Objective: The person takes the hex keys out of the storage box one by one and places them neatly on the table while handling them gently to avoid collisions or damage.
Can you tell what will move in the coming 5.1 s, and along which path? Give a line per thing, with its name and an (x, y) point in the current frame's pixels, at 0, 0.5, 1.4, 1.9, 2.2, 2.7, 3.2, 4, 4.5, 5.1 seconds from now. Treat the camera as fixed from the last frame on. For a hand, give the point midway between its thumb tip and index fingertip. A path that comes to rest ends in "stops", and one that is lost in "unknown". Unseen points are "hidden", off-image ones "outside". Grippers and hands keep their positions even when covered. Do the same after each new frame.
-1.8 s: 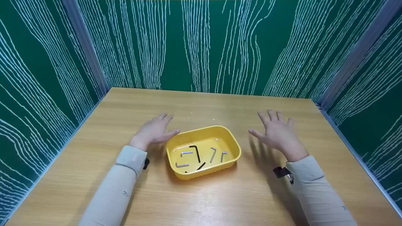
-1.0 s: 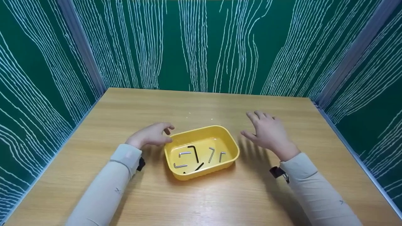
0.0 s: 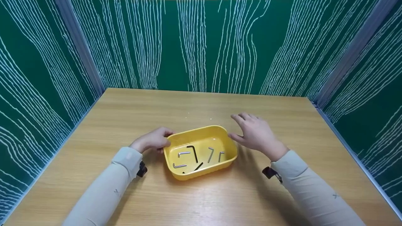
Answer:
right hand: (238, 125) (234, 126) (223, 129) (218, 137) (215, 143) (210, 152) (208, 158) (205, 166) (206, 166) (214, 158)

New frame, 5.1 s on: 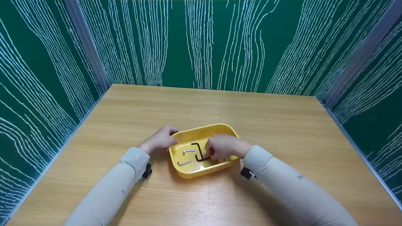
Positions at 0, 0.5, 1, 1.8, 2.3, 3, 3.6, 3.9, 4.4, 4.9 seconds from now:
black hex key: (203, 159) (207, 156) (208, 153) (211, 146) (214, 143) (221, 137) (227, 134) (229, 132) (233, 131) (238, 128)
right hand: (219, 156) (224, 152) (224, 151) (227, 148) (231, 144) (237, 139) (243, 136) (245, 135) (249, 133) (254, 129)

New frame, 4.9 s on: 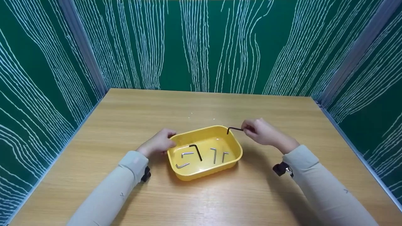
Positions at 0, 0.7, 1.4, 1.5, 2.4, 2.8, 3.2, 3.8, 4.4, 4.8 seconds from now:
black hex key: (236, 129) (245, 126) (253, 123) (255, 123) (264, 122) (268, 123) (272, 123) (278, 127) (282, 133) (283, 135)
right hand: (251, 130) (260, 127) (269, 125) (270, 125) (279, 124) (283, 125) (287, 127) (293, 131) (297, 136) (299, 138)

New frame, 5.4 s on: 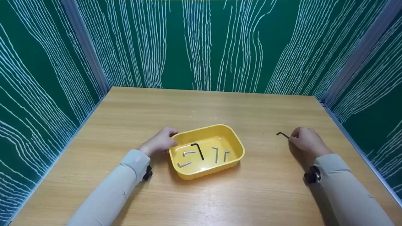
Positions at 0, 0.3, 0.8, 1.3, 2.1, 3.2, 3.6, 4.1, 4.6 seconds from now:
right hand: (299, 137) (299, 131) (292, 124) (286, 122) (277, 121) (262, 124) (258, 124) (251, 124) (246, 124)

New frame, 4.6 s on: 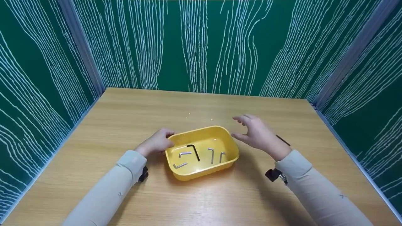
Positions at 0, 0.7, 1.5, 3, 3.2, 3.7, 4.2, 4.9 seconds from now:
right hand: (241, 126) (233, 128) (224, 130) (206, 138) (205, 141) (203, 145) (202, 150) (206, 152)

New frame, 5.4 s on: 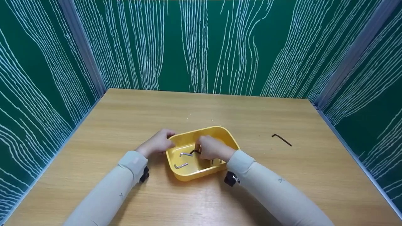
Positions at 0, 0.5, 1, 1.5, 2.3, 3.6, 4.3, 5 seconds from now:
black hex key: (197, 151) (198, 151) (199, 147) (200, 144) (208, 136) (225, 128) (234, 126) (242, 125)
right hand: (208, 153) (209, 153) (208, 148) (210, 145) (219, 137) (235, 130) (244, 128) (253, 127)

